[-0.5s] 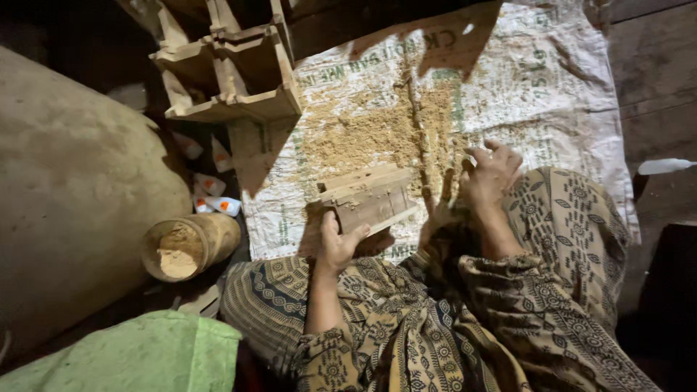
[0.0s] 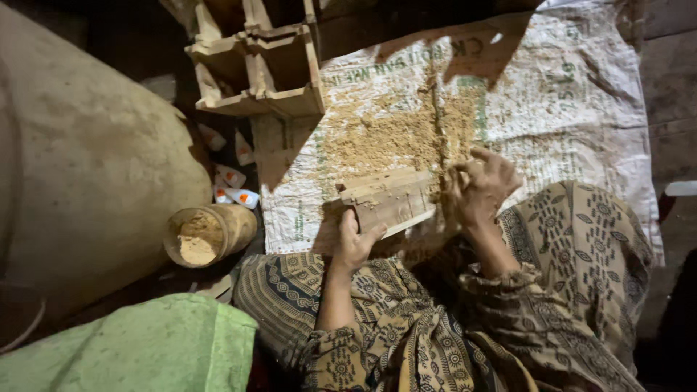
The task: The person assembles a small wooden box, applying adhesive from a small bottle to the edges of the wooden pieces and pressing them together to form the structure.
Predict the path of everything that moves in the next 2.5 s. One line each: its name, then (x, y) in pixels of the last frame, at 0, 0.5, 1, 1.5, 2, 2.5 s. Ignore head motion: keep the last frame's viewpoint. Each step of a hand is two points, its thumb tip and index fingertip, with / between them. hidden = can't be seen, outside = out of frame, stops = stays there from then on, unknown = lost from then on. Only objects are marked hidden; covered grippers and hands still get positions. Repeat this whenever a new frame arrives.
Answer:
left hand: (383, 229)/(368, 219) (379, 229)/(365, 200) (372, 223)/(376, 224) (380, 227)/(367, 212) (378, 238)/(364, 216) (376, 227)/(363, 221)
right hand: (455, 170)/(457, 173) (353, 206)/(347, 193) (355, 210)/(352, 189) (351, 198)/(348, 188) (346, 197)/(345, 181) (402, 192)/(394, 172)

